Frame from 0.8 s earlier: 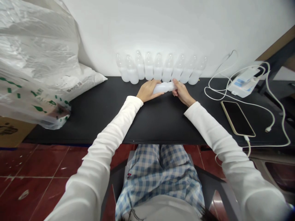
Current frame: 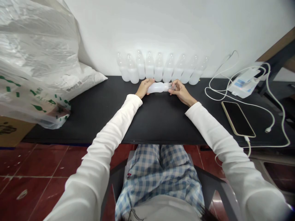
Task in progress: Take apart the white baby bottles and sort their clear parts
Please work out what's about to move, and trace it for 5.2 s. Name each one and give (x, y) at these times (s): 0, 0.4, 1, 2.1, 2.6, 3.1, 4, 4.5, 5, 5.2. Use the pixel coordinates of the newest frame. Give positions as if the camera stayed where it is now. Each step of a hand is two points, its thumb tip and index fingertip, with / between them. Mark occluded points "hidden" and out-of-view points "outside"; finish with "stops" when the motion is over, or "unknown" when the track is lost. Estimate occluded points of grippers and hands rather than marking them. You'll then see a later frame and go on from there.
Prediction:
clear dome cap: (173, 87) (172, 89) (172, 88) (171, 88) (172, 85) (178, 81) (191, 87) (176, 92) (184, 88) (191, 86)
clear bottle nipple: (171, 87) (171, 88) (171, 88) (171, 88) (171, 85) (169, 81) (169, 82) stops
right hand: (167, 91)/(174, 87) (170, 81)/(172, 88) (169, 91)/(170, 85) (172, 81)/(169, 87) (170, 85)/(169, 82) (175, 82)/(176, 77) (186, 86)/(193, 83) (178, 81)/(177, 80) (180, 87)/(180, 88) (185, 83)/(187, 84)

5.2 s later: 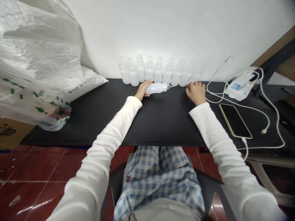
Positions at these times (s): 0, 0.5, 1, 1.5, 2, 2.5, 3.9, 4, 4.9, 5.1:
white baby bottle: (154, 88) (156, 90) (156, 90) (155, 90) (154, 90) (154, 90) (111, 76) (112, 77) (117, 77) (117, 78)
clear screw ring: (165, 87) (167, 92) (166, 91) (165, 91) stops
left hand: (152, 78)/(152, 85) (156, 81)/(156, 86) (156, 79)/(155, 86) (153, 76)/(153, 86) (152, 76)/(153, 86) (150, 75)/(152, 85) (103, 74)/(104, 72) (107, 75)/(109, 73) (122, 86)/(112, 78) (122, 82)/(115, 75)
right hand: (184, 86)/(186, 87) (163, 92)/(164, 90) (163, 93)/(164, 89) (162, 95)/(161, 91) (164, 90)/(166, 96) (163, 91)/(165, 96) (165, 95)/(165, 88) (165, 95)/(165, 88) (164, 95)/(164, 87) (164, 95)/(163, 87)

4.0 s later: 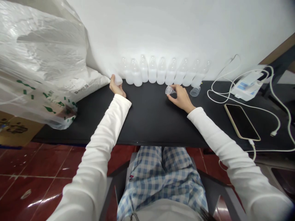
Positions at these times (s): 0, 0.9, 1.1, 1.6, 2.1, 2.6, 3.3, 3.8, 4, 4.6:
clear screw ring: (169, 91) (168, 91) (167, 91) (163, 93) (163, 94) (162, 95) (157, 93) (158, 93) stops
clear bottle nipple: (173, 91) (172, 91) (171, 91) (167, 94) (167, 94) (166, 95) (165, 94) (176, 88) (175, 90) (172, 93)
left hand: (111, 75)/(113, 73) (125, 87)/(116, 79) (125, 82)/(119, 75) (164, 96)/(163, 88) (163, 96)/(164, 90) (164, 95)/(164, 92) (159, 82)/(159, 94) (160, 95)/(157, 90) (159, 94)/(158, 91) (160, 98)/(163, 96)
right hand: (168, 95)/(169, 88) (167, 95)/(168, 87) (167, 95)/(166, 87) (162, 98)/(162, 89) (163, 95)/(168, 97) (163, 96)/(168, 98) (164, 98)/(164, 96) (176, 90)/(175, 86) (177, 91)/(174, 88) (174, 93)/(170, 93)

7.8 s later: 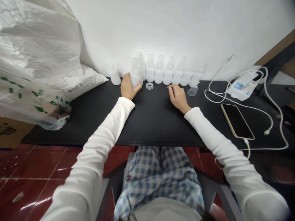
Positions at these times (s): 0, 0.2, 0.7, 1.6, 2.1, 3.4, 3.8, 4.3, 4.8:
white baby bottle: (135, 77) (156, 90) (154, 94) (150, 95) (150, 94) hidden (127, 76) (125, 74) (125, 75)
clear dome cap: (136, 64) (171, 88) (171, 91) (167, 95) (167, 94) (173, 88) stops
clear screw ring: (136, 69) (166, 89) (165, 91) (162, 95) (162, 94) (167, 90) stops
clear bottle nipple: (136, 63) (170, 88) (169, 91) (166, 95) (166, 94) (171, 89) stops
left hand: (139, 83)/(133, 74) (153, 95)/(154, 84) (157, 100)/(154, 90) (151, 90)/(149, 92) (149, 89)/(148, 92) unknown
right hand: (169, 88)/(167, 89) (178, 84)/(169, 88) (168, 86)/(170, 91) (165, 91)/(164, 92) (167, 89)/(165, 95) (170, 85)/(170, 88) stops

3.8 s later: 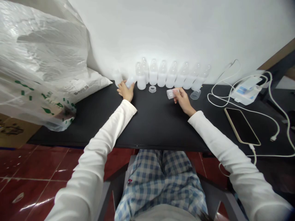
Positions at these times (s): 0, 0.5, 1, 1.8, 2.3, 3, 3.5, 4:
clear dome cap: (176, 93) (176, 93) (174, 94) (172, 95) (169, 96) (166, 97) (167, 98) (163, 99)
clear screw ring: (170, 95) (170, 94) (168, 96) (166, 97) (163, 96) (160, 97) (161, 96) (157, 97)
clear bottle nipple: (174, 93) (174, 93) (173, 94) (170, 95) (168, 96) (164, 97) (166, 97) (162, 99)
left hand: (133, 84)/(127, 82) (130, 83)/(125, 82) (131, 87)/(129, 87) (167, 98)/(164, 99) (163, 93)/(159, 98) (161, 89)/(156, 98) (163, 91)/(158, 99) (160, 89)/(156, 98)
right hand: (173, 90)/(173, 92) (173, 90)/(173, 92) (172, 91)/(172, 93) (168, 94)/(169, 94) (164, 97)/(168, 97) (167, 100)/(161, 98) (163, 100)/(162, 93) (166, 102)/(158, 105)

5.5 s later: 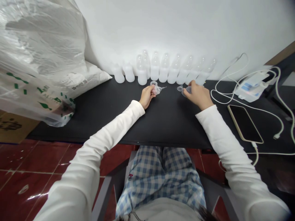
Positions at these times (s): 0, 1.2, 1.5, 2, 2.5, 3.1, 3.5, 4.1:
clear dome cap: (187, 91) (195, 90) (195, 90) (195, 90) (195, 90) (195, 90) hidden hidden
clear screw ring: (157, 90) (165, 92) (166, 93) (163, 94) (162, 95) (155, 91) (149, 89) (150, 89)
clear bottle nipple: (161, 88) (168, 93) (169, 94) (166, 95) (166, 95) (174, 89) (180, 91) (182, 92)
left hand: (155, 82)/(154, 89) (167, 91)/(163, 93) (167, 93)/(162, 94) (163, 92)/(161, 93) (162, 90)/(159, 93) (152, 87)/(150, 90) (144, 86)/(142, 88) (154, 89)/(152, 86)
right hand: (181, 88)/(188, 85) (166, 94)/(169, 95) (167, 96)/(172, 97) (166, 96)/(167, 98) (168, 95)/(166, 97) (173, 92)/(173, 89) (179, 89)/(182, 92) (181, 90)/(185, 91)

